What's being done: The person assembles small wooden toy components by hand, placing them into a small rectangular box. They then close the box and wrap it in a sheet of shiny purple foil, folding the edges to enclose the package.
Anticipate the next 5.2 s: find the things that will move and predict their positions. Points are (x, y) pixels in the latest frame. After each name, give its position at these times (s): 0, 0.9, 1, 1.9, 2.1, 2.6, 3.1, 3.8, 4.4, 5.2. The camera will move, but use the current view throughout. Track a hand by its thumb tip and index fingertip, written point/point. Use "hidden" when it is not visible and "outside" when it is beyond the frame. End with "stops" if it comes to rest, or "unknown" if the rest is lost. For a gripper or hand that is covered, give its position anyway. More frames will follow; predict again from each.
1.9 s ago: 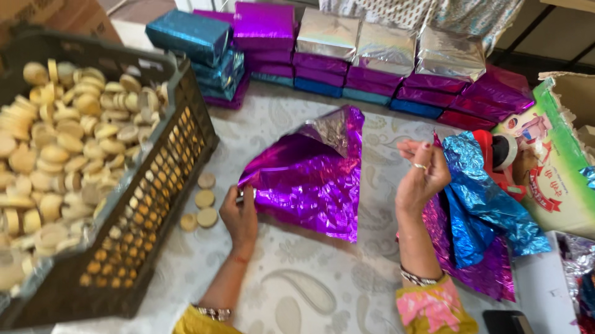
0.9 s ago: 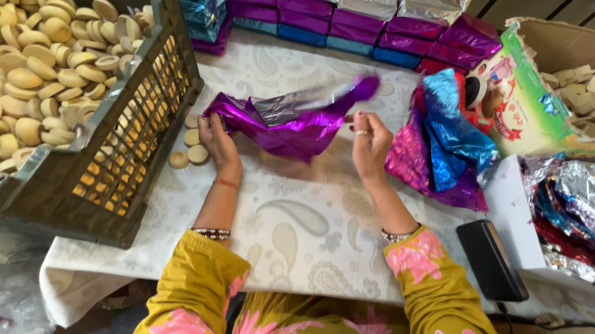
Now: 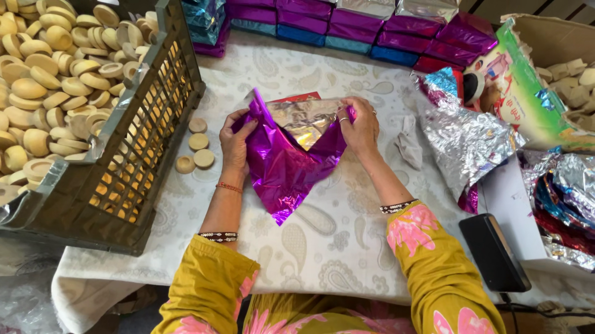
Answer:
purple foil sheet with silver backing: (290, 153) (259, 119) (254, 109) (282, 116) (275, 127) (304, 114) (287, 102) (348, 157) (305, 138) (277, 131)
small orange printed box: (297, 98) (315, 123) (311, 124) (344, 122) (352, 119) (377, 122) (386, 124) (392, 123) (395, 121) (429, 106)
left hand: (253, 122)/(246, 111) (199, 119)/(188, 108) (195, 118)/(184, 109) (215, 114)/(202, 105) (214, 113)/(198, 104) (274, 136)/(261, 117) (253, 129)/(246, 120) (295, 112)/(311, 96) (242, 124)/(251, 117) (248, 123)/(243, 116)
right hand: (343, 112)/(344, 103) (307, 145)/(310, 96) (305, 148)/(303, 96) (341, 149)/(351, 102) (354, 153)/(369, 111) (371, 155)/(396, 118) (375, 153)/(396, 125) (376, 151)/(394, 128) (377, 146)/(389, 128) (343, 198)/(356, 168)

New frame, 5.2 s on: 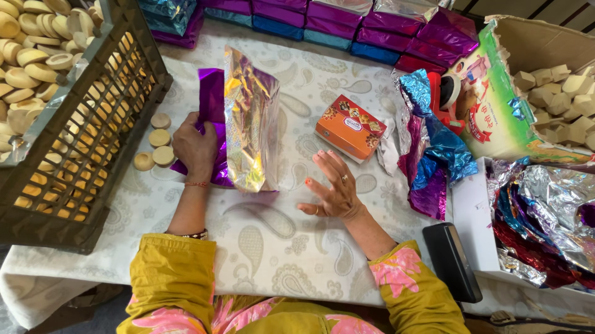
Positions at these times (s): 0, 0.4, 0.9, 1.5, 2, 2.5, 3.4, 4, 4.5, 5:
purple foil sheet with silver backing: (240, 130) (258, 143) (260, 143) (268, 142) (282, 129) (291, 85) (313, 113) (332, 141) (279, 150) (271, 138)
left hand: (207, 121)/(202, 113) (238, 134)/(230, 108) (279, 161)/(277, 142) (232, 137)/(201, 110) (221, 123)/(212, 125) (269, 144)/(267, 135) (288, 167)/(293, 157) (308, 181)/(306, 172) (286, 162)/(282, 140) (294, 171)/(291, 146)
right hand: (297, 206)/(308, 177) (295, 189)/(306, 159) (300, 183)/(307, 156) (301, 202)/(315, 174) (295, 189)/(300, 167) (307, 169)/(314, 146) (359, 152)/(358, 133) (307, 174)/(310, 158) (318, 164)/(320, 152) (330, 158)/(326, 143)

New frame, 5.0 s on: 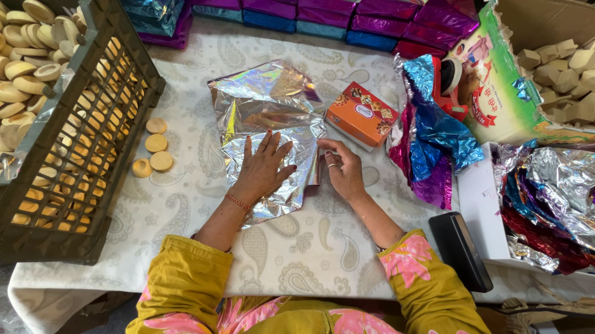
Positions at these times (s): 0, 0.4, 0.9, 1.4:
purple foil sheet with silver backing: (268, 137) (272, 137) (274, 141) (284, 141)
left hand: (294, 169)/(289, 144) (298, 173)/(294, 145) (302, 184)/(299, 149) (308, 190)/(306, 154)
right hand: (329, 154)/(324, 139) (325, 151)/(334, 136) (306, 179)/(313, 155) (309, 182)/(309, 158)

